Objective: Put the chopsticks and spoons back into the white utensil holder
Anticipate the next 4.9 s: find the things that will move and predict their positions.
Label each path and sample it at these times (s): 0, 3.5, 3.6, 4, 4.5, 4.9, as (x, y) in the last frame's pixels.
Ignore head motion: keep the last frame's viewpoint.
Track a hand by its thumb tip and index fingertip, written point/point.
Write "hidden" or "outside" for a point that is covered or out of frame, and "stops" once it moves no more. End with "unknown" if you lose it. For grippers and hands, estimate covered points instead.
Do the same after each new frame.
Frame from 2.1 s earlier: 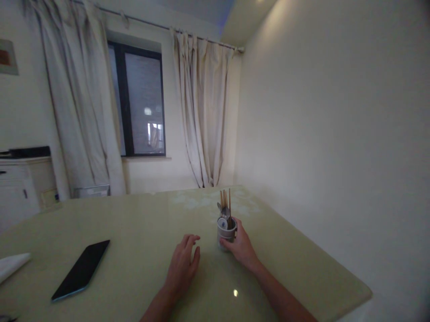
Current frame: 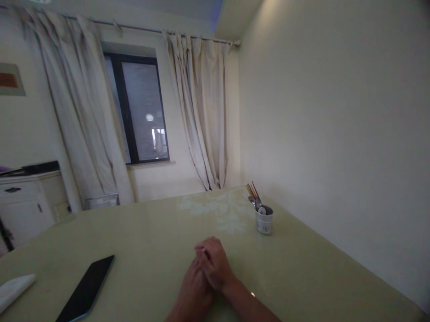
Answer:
white utensil holder: (265, 222) (199, 267) (199, 266) (200, 264) stops
bunch of wooden chopsticks: (255, 194) (156, 231) (158, 229) (178, 244) (177, 249) (177, 252)
white ceramic soup spoon: (262, 211) (196, 254) (196, 254) (196, 254) (196, 254) (199, 252)
left hand: (208, 276)/(215, 257) (165, 233)/(164, 236) (167, 232)/(167, 235) (180, 250)/(179, 238) (183, 253)/(177, 239) (183, 250)/(183, 238)
right hand: (206, 238)/(202, 238) (191, 288)/(195, 249) (191, 289)/(195, 249) (192, 291)/(194, 247) (192, 289)/(195, 247) (195, 289)/(198, 241)

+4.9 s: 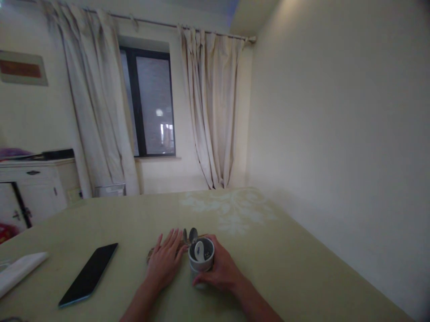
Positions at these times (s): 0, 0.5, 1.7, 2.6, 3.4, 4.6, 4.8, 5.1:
white utensil holder: (202, 265) (205, 268) (214, 282) stops
metal spoon: (185, 238) (190, 237) (200, 240) (203, 245) (199, 235) (182, 237) stops
metal spoon: (193, 237) (200, 237) (218, 246) (218, 246) (218, 246) (218, 249) (225, 245) (213, 231)
white ceramic soup spoon: (200, 252) (205, 255) (213, 266) stops
left hand: (183, 247)/(184, 235) (189, 240)/(197, 243) (200, 249)/(205, 247) (204, 251)/(207, 248) (189, 238)/(190, 237) (164, 244)/(174, 242) (165, 243)/(174, 244) (166, 244)/(174, 245)
right hand: (192, 289)/(199, 241) (207, 272)/(205, 245) (202, 249)/(204, 245) (207, 247)/(210, 244) (219, 227)/(222, 230) (218, 236)/(217, 239) (238, 218)/(235, 222) (231, 223)/(233, 226)

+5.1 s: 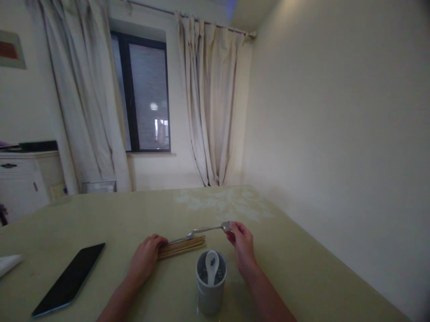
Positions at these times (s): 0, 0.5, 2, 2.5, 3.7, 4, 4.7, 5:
metal spoon: (210, 229) (200, 233) (166, 240) stops
white ceramic soup spoon: (212, 266) (212, 266) (211, 267) (211, 267) (159, 227) (157, 233) (162, 234) (161, 234)
left hand: (159, 243)/(168, 244) (159, 242)/(167, 241) (156, 240)/(161, 239) (177, 236)/(184, 236) (146, 229)/(146, 231) (142, 231)/(142, 234) (149, 233)/(151, 232) (174, 252)/(175, 255)
right hand: (229, 221)/(230, 224) (214, 228)/(217, 229) (206, 254)/(213, 249) (207, 252)/(212, 252) (211, 231)/(212, 238) (212, 230)/(213, 238) (217, 226)/(214, 236) (218, 225)/(216, 235)

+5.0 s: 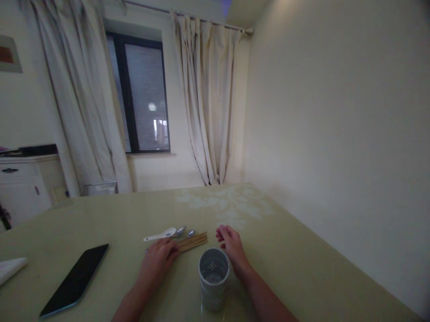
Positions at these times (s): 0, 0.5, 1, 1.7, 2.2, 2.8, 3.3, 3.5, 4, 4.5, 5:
wooden chopstick: hidden (191, 253) (198, 240) (233, 219) (216, 243) (208, 245) stops
wooden chopstick: hidden hidden hidden hidden hidden (191, 257) (200, 248) (210, 242) (231, 234) (211, 244) (209, 246)
wooden chopstick: hidden hidden hidden hidden hidden hidden hidden hidden (188, 250) (185, 249) (204, 240)
left hand: (176, 251)/(177, 254) (178, 255)/(178, 259) (190, 246)/(191, 248) (178, 247)/(182, 244) (178, 252)/(180, 254) (187, 255)/(186, 261) (200, 253)/(200, 255) (196, 248)/(198, 251) (178, 250)/(179, 254) (181, 249)/(183, 254) (201, 248)/(205, 244)
right hand: (220, 224)/(217, 233) (219, 224)/(218, 233) (206, 238)/(206, 239) (246, 211)/(245, 211) (216, 232)/(215, 231) (212, 230)/(213, 237) (205, 240)/(203, 243) (221, 221)/(221, 228) (242, 212)/(240, 214) (213, 230)/(214, 234) (210, 231)/(205, 239)

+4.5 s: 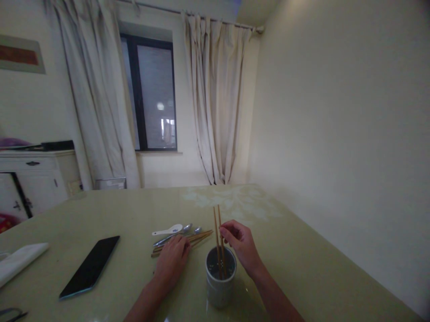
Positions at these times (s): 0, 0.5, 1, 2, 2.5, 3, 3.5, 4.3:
wooden chopstick: (217, 241) (217, 241) (217, 241) (208, 257) (208, 242) (214, 240) stops
wooden chopstick: (191, 245) (211, 238) (247, 217) (222, 236) (215, 237) (219, 240) stops
left hand: (188, 245)/(189, 250) (208, 245)/(212, 242) (183, 241)/(187, 237) (204, 256)/(205, 248) (211, 242)/(206, 242) (214, 242)/(213, 240) (215, 242)/(213, 242) (216, 243)/(217, 245)
right hand: (220, 228)/(220, 232) (217, 229)/(212, 237) (259, 208)/(254, 206) (220, 228)/(217, 230) (212, 239)/(210, 240) (214, 239)/(215, 242) (216, 236)/(218, 246) (217, 238)/(220, 246)

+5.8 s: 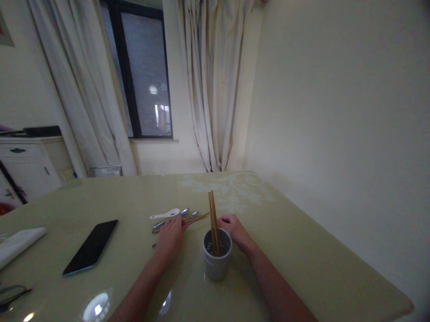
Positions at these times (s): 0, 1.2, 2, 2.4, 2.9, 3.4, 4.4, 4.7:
wooden chopstick: hidden hidden (209, 224) (246, 200) (226, 217) (220, 222) hidden hidden
wooden chopstick: hidden hidden (179, 222) (185, 218) (190, 222) (187, 203) (233, 210) (221, 223)
left hand: (185, 225)/(186, 226) (179, 226)/(182, 228) (208, 228)/(209, 225) (176, 225)/(180, 219) (178, 225)/(182, 226) (182, 212)/(184, 210) (205, 227)/(209, 216) (209, 225)/(212, 219)
right hand: (213, 217)/(216, 228) (225, 205)/(218, 200) (212, 215)/(211, 224) (256, 192)/(251, 189) (224, 206)/(220, 200) (219, 208)/(218, 213) (237, 199)/(235, 198) (221, 205)/(223, 205)

